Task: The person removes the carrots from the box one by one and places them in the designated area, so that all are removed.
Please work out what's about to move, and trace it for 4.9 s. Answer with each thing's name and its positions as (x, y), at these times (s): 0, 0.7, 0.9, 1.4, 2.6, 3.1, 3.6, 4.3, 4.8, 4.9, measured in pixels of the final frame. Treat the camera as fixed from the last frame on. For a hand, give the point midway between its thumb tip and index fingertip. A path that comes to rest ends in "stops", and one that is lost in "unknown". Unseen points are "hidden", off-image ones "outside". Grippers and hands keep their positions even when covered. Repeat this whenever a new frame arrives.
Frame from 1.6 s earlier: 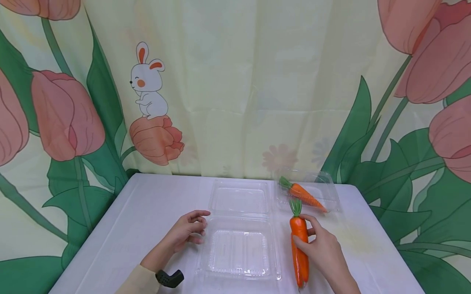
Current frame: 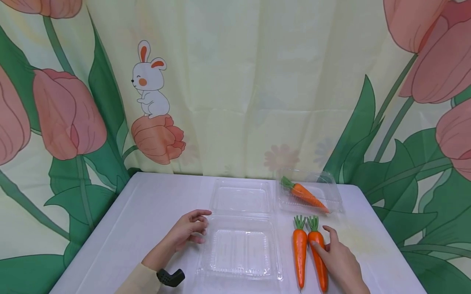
clear plastic clamshell box: (241, 229) (241, 229) (241, 229) (241, 229) (229, 224) (220, 223) (216, 223) (215, 222) stops
left hand: (211, 220) (210, 220) (210, 220) (210, 220) (199, 217) (189, 215) (188, 210) (248, 226) stops
right hand: (322, 239) (324, 244) (326, 244) (329, 242) (346, 228) (356, 219) (354, 208) (330, 202) (323, 203) (321, 202)

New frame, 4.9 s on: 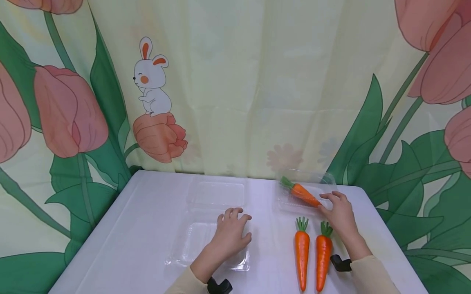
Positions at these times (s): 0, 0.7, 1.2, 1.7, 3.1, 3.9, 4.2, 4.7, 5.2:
clear plastic clamshell box: (214, 220) (204, 218) (193, 217) (185, 216) (179, 214) stops
clear plastic clamshell box: (306, 193) (291, 192) (279, 191) (264, 193) (251, 210) stops
orange toy carrot: (303, 194) (289, 193) (277, 192) (263, 195) (250, 215) stops
left hand: (252, 228) (240, 226) (229, 225) (218, 223) (210, 221) (221, 218) (220, 222) (222, 226) (223, 228)
right hand: (324, 204) (308, 201) (295, 200) (280, 202) (266, 226) (294, 217) (291, 223) (290, 227) (290, 230)

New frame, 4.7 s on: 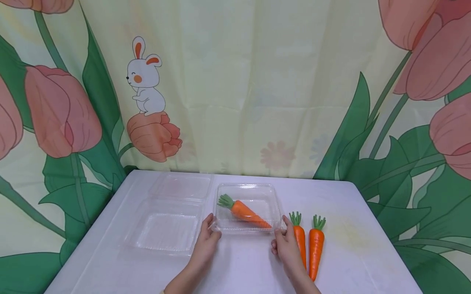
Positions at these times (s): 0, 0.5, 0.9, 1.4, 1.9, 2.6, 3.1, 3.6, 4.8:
orange toy carrot: (245, 213) (244, 214) (243, 215) (244, 215) (245, 215) (247, 216) (247, 215) (246, 217) (246, 225)
right hand: (284, 222) (283, 225) (284, 228) (284, 229) (286, 230) (287, 230) (287, 230) (287, 232) (289, 219)

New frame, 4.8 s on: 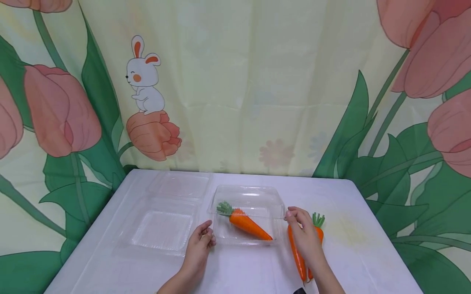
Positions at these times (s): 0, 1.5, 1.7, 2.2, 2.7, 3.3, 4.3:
orange toy carrot: (246, 223) (245, 234) stops
left hand: (213, 228) (211, 239) (211, 239) (211, 240) (209, 238) (213, 223) (214, 223)
right hand: (288, 216) (277, 193) (274, 195) (270, 202) (271, 203) (262, 211) (243, 240)

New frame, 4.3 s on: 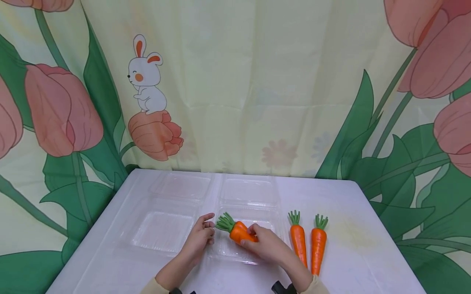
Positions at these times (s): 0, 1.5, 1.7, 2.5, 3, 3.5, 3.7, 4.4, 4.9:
orange toy carrot: (246, 236) (245, 245) (245, 244) (247, 238) (250, 232) (253, 221) (255, 218) (258, 219) (264, 222)
right hand: (245, 241) (244, 251) (245, 250) (247, 242) (248, 234) (255, 216) (258, 212) (261, 213) (267, 215)

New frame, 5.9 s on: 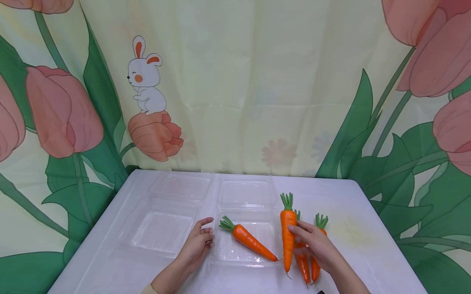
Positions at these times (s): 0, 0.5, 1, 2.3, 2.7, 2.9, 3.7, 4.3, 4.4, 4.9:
orange toy carrot: (288, 231) (308, 238) (332, 242) (328, 244) (328, 245) (331, 248) stops
right hand: (291, 225) (312, 232) (336, 238) (337, 241) (338, 237) (338, 236) (329, 228) (305, 221) (301, 222) (277, 223)

